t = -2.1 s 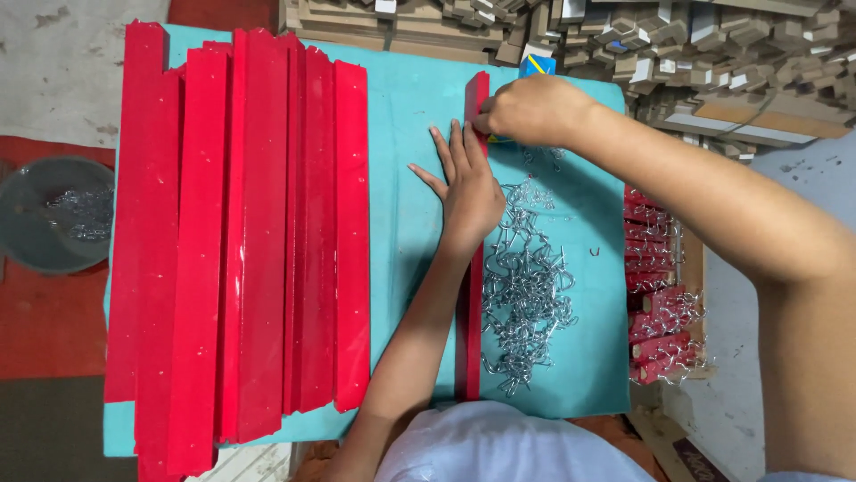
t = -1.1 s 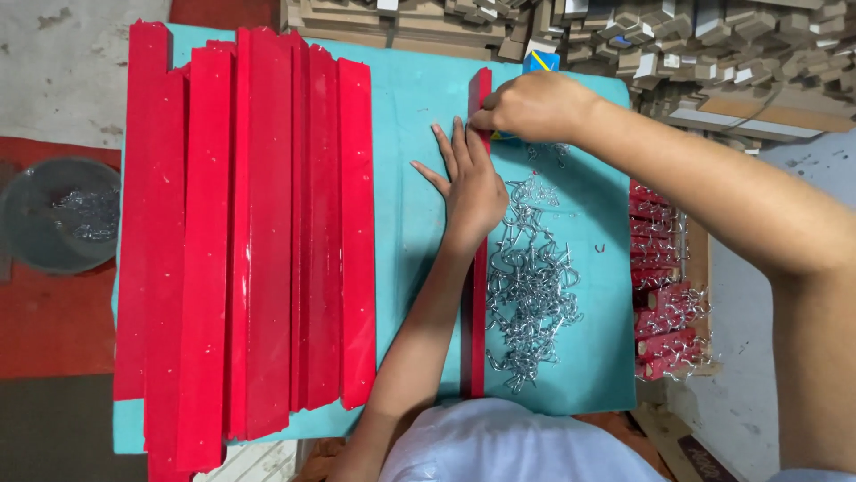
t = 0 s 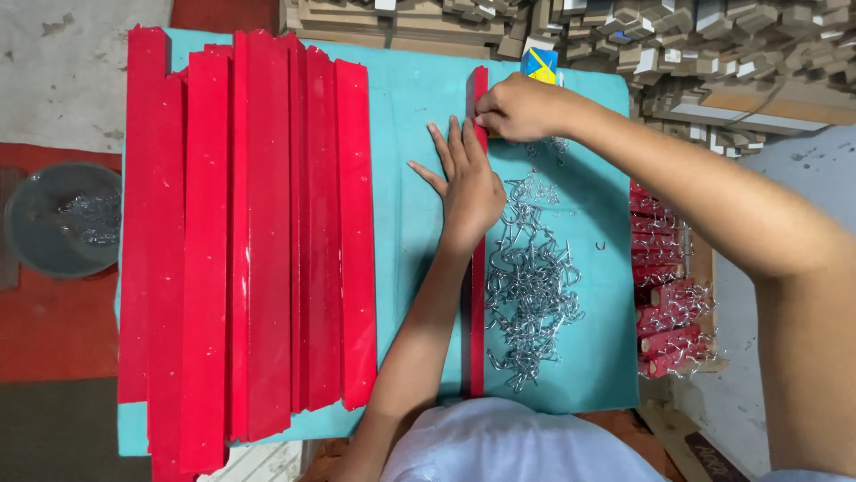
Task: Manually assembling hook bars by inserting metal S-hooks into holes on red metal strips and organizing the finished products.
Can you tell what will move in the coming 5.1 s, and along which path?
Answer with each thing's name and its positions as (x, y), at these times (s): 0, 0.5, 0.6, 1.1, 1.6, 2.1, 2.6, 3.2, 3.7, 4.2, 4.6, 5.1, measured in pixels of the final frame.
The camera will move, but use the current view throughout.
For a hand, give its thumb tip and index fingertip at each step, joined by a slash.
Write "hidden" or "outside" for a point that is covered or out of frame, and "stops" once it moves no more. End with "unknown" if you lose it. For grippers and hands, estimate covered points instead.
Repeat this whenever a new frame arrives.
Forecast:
right hand: (482, 119)/(493, 132) (505, 111)/(493, 108) (504, 111)/(486, 112) (478, 113)/(494, 125) (482, 124)/(483, 130) (497, 120)/(481, 114) (476, 117)/(495, 127) (477, 116)/(486, 133) (498, 118)/(494, 124) (490, 126)/(484, 112) (479, 119)/(485, 131) (495, 118)/(479, 116)

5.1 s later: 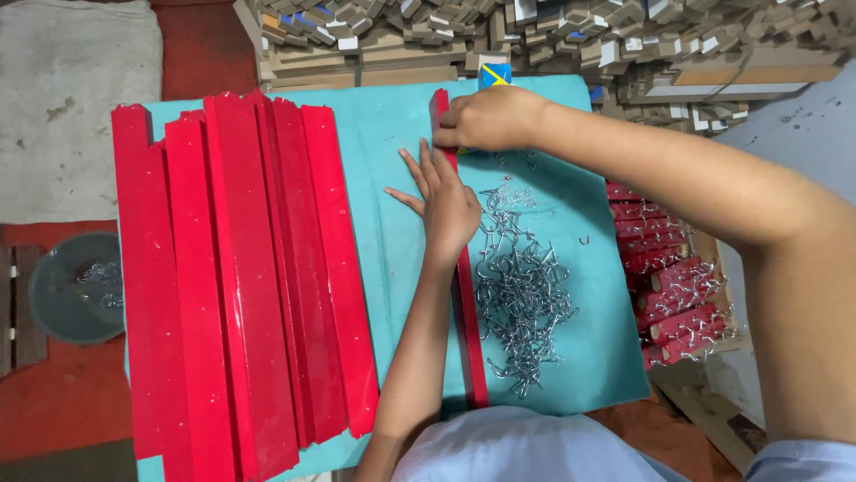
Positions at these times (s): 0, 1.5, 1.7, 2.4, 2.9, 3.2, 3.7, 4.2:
red strip: (463, 254) (447, 245) (453, 242) (455, 209) (451, 203) stops
small metal screw eye: hidden hidden hidden (449, 121) (444, 94) (443, 97) hidden hidden
small metal screw eye: hidden hidden hidden hidden (515, 216) (468, 285) stops
left hand: (458, 195)/(434, 147) (449, 178)/(428, 135) (462, 204)/(434, 166) (474, 334)/(454, 286) (485, 330)/(448, 274) (483, 323)/(449, 276) stops
right hand: (459, 135)/(443, 136) (513, 174)/(512, 160) (504, 171)/(507, 159) (519, 176)/(521, 177) (518, 208)/(518, 202) (470, 285)/(470, 278) stops

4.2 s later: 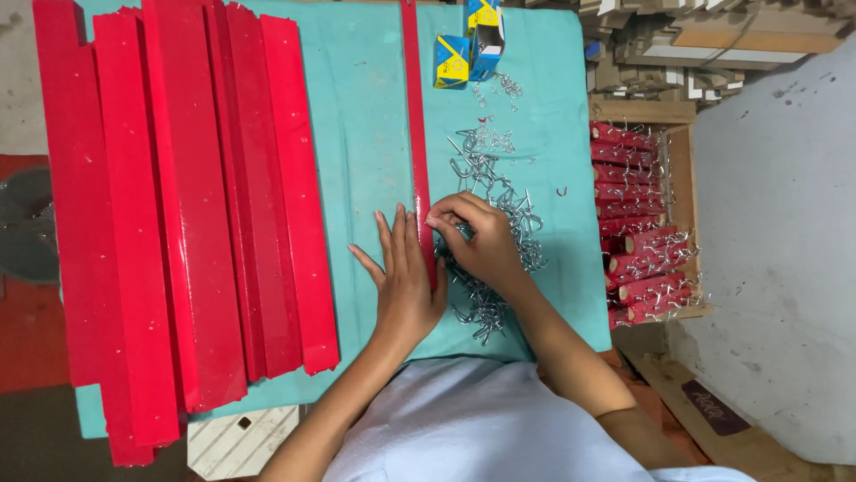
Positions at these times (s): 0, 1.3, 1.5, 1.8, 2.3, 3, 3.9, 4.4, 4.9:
left hand: (441, 263)/(411, 216) (433, 268)/(413, 221) (432, 270)/(413, 220) (429, 279)/(411, 220) (431, 273)/(413, 223) stops
right hand: (429, 218)/(430, 215) (436, 226)/(428, 228) (426, 223)/(429, 226) (425, 228)/(435, 236) (440, 230)/(426, 222) (424, 227)/(424, 220) (439, 233)/(442, 233) (436, 230)/(431, 220) (440, 237)/(447, 237)

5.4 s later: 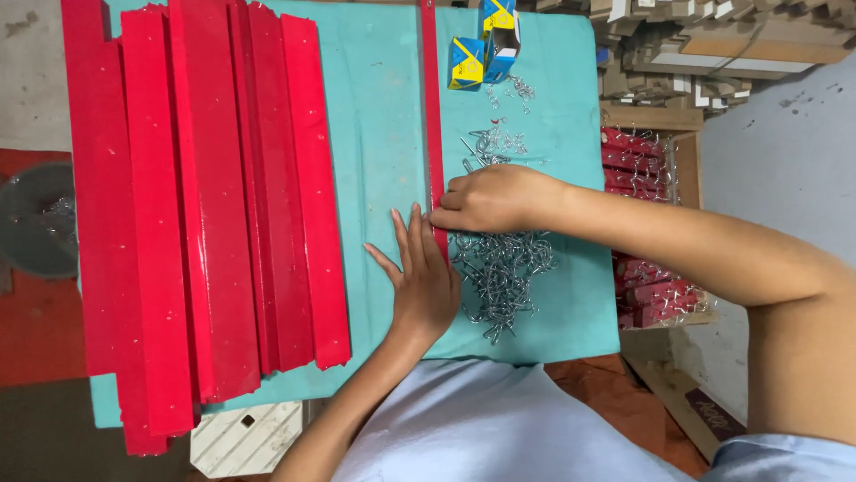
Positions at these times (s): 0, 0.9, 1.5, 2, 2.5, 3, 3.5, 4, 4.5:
right hand: (454, 218)/(449, 212) (433, 223)/(452, 234) (445, 218)/(448, 217) (448, 222)/(451, 205) (437, 225)/(451, 230) (449, 222)/(431, 215) (439, 222)/(431, 218) (447, 218)/(443, 215) (439, 216)/(449, 217)

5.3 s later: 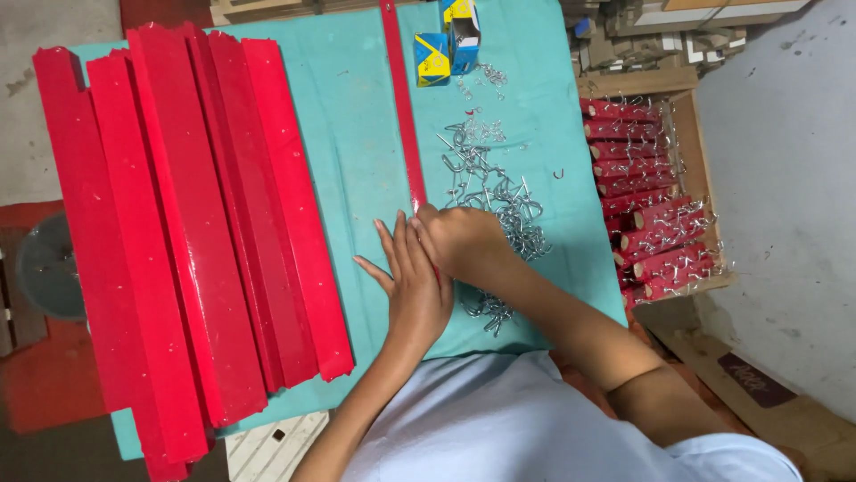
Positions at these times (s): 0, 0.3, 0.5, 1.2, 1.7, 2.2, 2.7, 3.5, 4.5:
left hand: (435, 271)/(411, 222) (435, 273)/(412, 225) (433, 274)/(413, 225) (437, 275)/(413, 223) (436, 275)/(413, 227) (437, 276)/(415, 227) (433, 278)/(414, 224) (434, 269)/(415, 227) (454, 269)/(425, 221)
right hand: (420, 226)/(431, 224) (429, 226)/(422, 223) (426, 224)/(426, 228) (420, 230)/(423, 218) (420, 222)/(428, 221) (426, 228)/(430, 227) (423, 233)/(427, 226) (411, 225)/(423, 228) (444, 228)/(437, 222)

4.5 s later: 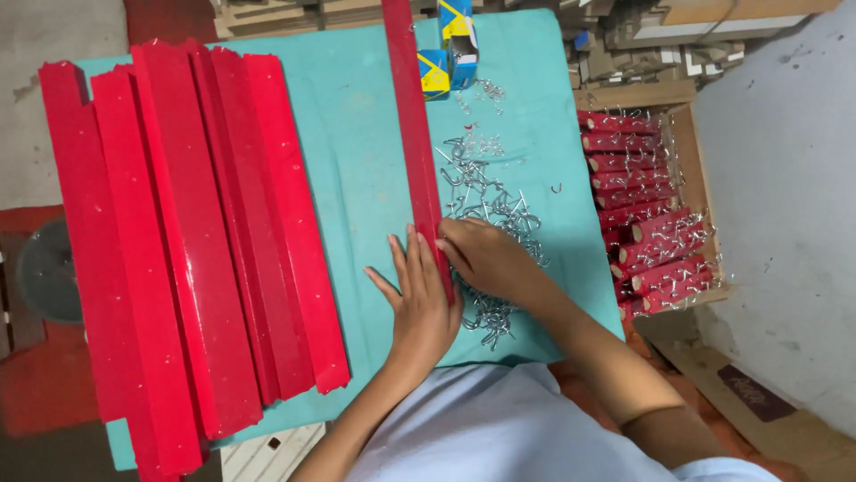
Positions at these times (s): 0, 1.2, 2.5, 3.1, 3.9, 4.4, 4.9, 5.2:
red strip: (416, 141) (402, 156) (411, 150) (388, 152) stops
left hand: (451, 285)/(422, 238) (439, 282)/(417, 253) (431, 299)/(415, 259) (406, 300)/(390, 273) (404, 293)/(383, 268) (401, 292)/(383, 264) stops
right hand: (441, 244)/(435, 238) (427, 249)/(445, 246) (423, 244)/(439, 256) (447, 247)/(455, 259) (470, 286)/(461, 276) (479, 283)/(474, 276) (472, 292)/(467, 290) (480, 262)/(469, 258)

